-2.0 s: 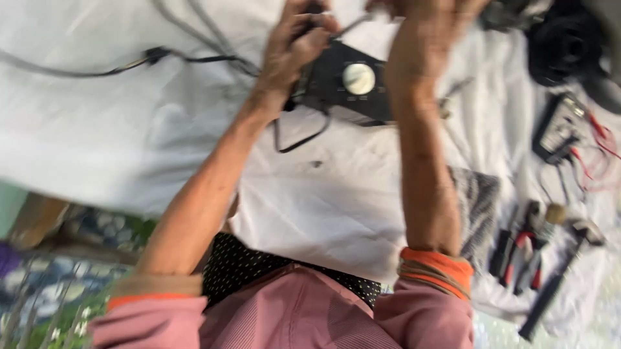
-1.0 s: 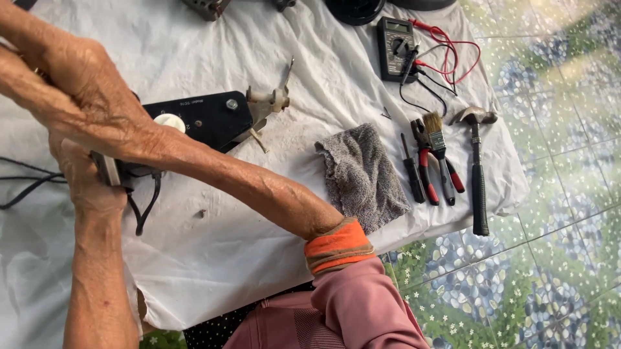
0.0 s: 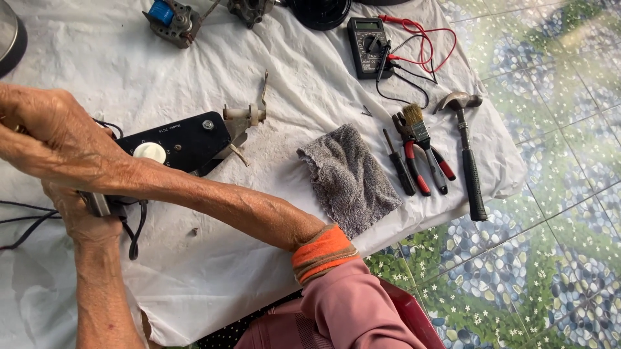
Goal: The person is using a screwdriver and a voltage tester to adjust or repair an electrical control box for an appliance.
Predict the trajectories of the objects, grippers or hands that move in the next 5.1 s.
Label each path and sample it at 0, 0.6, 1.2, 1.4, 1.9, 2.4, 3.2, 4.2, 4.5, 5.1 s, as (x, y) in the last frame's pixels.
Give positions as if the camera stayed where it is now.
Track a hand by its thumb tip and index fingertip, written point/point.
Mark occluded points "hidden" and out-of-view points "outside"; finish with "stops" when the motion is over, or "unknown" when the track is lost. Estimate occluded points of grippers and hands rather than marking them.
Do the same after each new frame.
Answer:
black control box with white dial: (163, 150) (143, 160) (123, 170) (118, 171) (122, 170) (119, 175) (127, 169) (117, 174) (119, 169) (120, 170)
clear voltage tester screwdriver: hidden hidden (17, 169) (19, 168) (28, 162) (106, 139) (201, 111) outside (15, 184) (39, 153)
left hand: (99, 168)/(102, 160) (65, 158)/(49, 133) (54, 166)/(40, 139) (48, 168)/(35, 140) (54, 167)/(38, 140) (59, 162)/(40, 137) (65, 159)/(43, 134) (53, 163)/(35, 138) stops
right hand: outside outside outside/(28, 137) outside/(36, 132) outside/(61, 120) outside/(20, 170) (140, 160)/(126, 153) outside (9, 117)/outside (25, 87)/(1, 75)

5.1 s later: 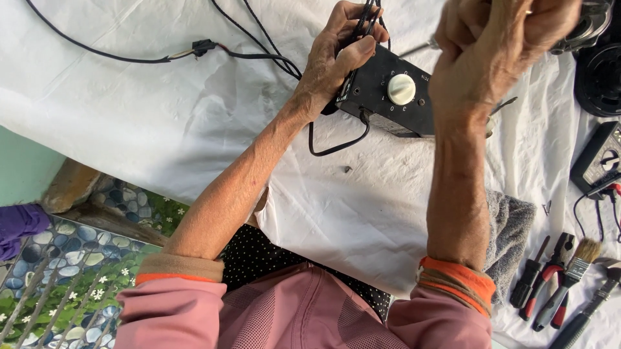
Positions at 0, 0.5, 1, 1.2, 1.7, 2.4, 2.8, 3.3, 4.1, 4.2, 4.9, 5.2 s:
clear voltage tester screwdriver: (427, 46) (465, 85) (461, 84) (464, 84) (455, 91) (484, 67) (483, 67) (484, 66) (458, 34) (457, 34) (450, 37) (455, 29)
left hand: (373, 47)/(378, 15) (370, 47)/(379, 8) (370, 47)/(377, 10) (371, 47)/(378, 9) (370, 45)/(380, 11) (369, 44)/(384, 37) (366, 48)/(378, 34) (368, 48)/(377, 30) (371, 48)/(377, 11) stops
right hand: outside (554, 16)/(537, 1) (545, 19)/(523, 18) (553, 28)/(548, 3) (521, 44)/(484, 31) (491, 56)/(526, 23) (474, 64)/(495, 38) (478, 59)/(505, 27) (459, 30)/outside (459, 29)/outside (438, 41)/(482, 3) (450, 20)/outside

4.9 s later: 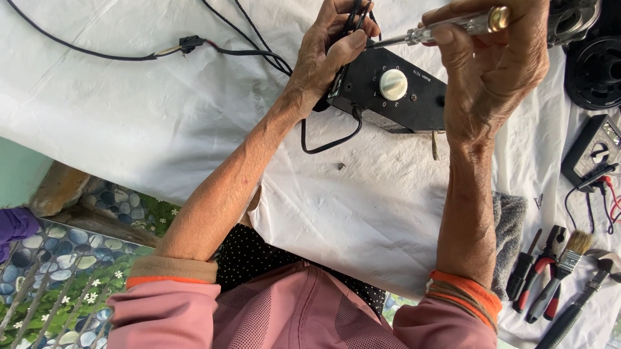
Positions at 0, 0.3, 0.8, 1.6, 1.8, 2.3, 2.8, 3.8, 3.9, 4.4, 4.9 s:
black control box with white dial: (390, 89) (390, 89) (391, 91) (384, 91) (391, 92) (390, 94) (393, 93) (385, 89) (384, 88) (386, 88) (371, 73)
clear voltage tester screwdriver: (441, 31) (446, 23) (429, 19) (393, 36) (395, 34) (392, 38) (394, 35) (464, 146) (411, 164) (425, 165) (383, 103)
left hand: (361, 42)/(368, 2) (362, 44)/(368, 6) (363, 44)/(370, 15) (361, 47)/(370, 17) (364, 46)/(371, 18) (364, 47)/(370, 19) (364, 47)/(372, 21) (356, 41)/(369, 45) (356, 41)/(366, 46) (355, 39)/(366, 44) (355, 38)/(366, 33)
right hand: (430, 35)/outside (441, 14)/outside outside outside outside/(455, 8) outside/(462, 22) outside/(465, 25) (422, 111)/(422, 122) (371, 162)/(363, 158) (351, 172)/(350, 166) (359, 98)/(355, 89)

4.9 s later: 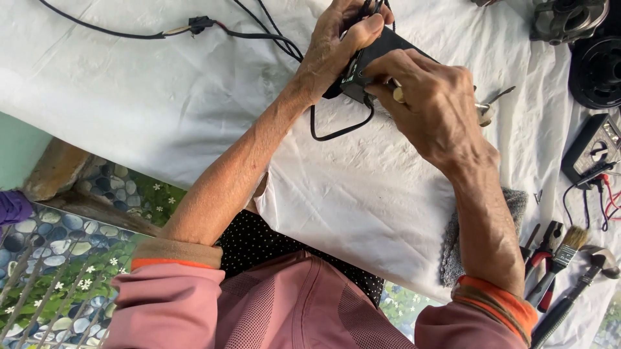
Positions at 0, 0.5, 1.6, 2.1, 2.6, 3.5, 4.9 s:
black control box with white dial: (390, 63) (374, 62) (380, 57) (387, 59) (385, 57) (420, 74) (369, 66)
clear voltage tester screwdriver: (401, 95) (467, 89) (461, 93) (458, 98) (457, 111) (411, 102) (390, 81)
left hand: (377, 25)/(387, 21) (374, 27)/(384, 26) (373, 26)/(384, 29) (373, 26)/(382, 28) (376, 28)/(387, 30) (383, 21)/(394, 3) (355, 11)/(367, 5)
right hand: (375, 89)/(372, 79) (368, 77)/(366, 67) (366, 77)/(365, 74) (369, 81)/(359, 75) (365, 80)/(368, 71) (360, 58)/(363, 49) (370, 78)/(368, 67)

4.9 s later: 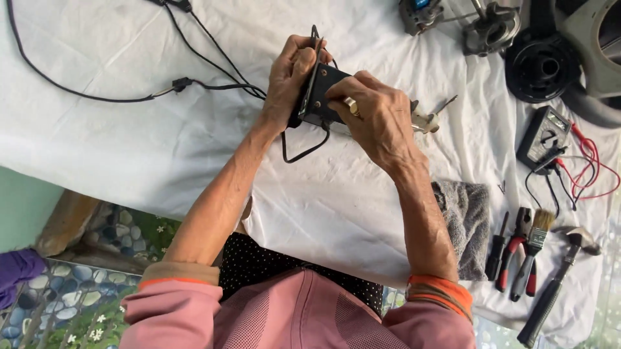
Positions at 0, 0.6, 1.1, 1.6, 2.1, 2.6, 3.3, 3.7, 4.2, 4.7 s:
black control box with white dial: (335, 95) (333, 92) (341, 86) (353, 104) stops
clear voltage tester screwdriver: (353, 106) (344, 112) (345, 112) (414, 124) (413, 129) (392, 149) (398, 77) (376, 83) (372, 90) (373, 92)
right hand: (337, 106)/(332, 97) (325, 109)/(323, 99) (327, 112)/(326, 99) (427, 83)/(404, 89) (440, 80)/(422, 92) (369, 153)/(380, 144) (377, 82)/(425, 43) (356, 83)/(394, 57) (354, 93)/(387, 67) (354, 97)/(389, 70)

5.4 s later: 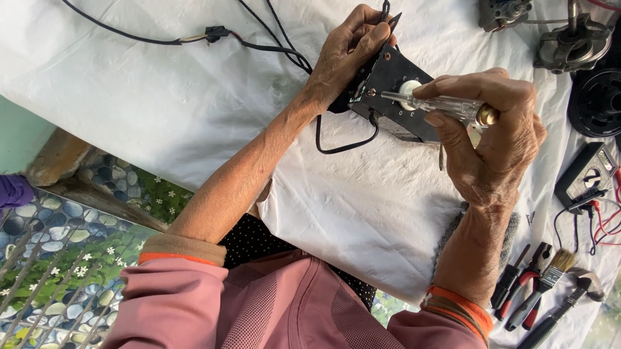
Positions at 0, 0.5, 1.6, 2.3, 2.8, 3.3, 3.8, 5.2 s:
black control box with white dial: (407, 102) (408, 102) (409, 103) (383, 94) (390, 93) (414, 100) stops
clear voltage tester screwdriver: (442, 106) (454, 89) (454, 93) (442, 78) (460, 80) (469, 88) (461, 87) (458, 83)
right hand: (419, 113)/(461, 86) (433, 86)/(493, 65) (449, 104)/(490, 74) (414, 93)/(447, 59) (427, 93)/(467, 65) (454, 89)/(501, 64) (446, 92)/(491, 67) (470, 82)/(512, 61)

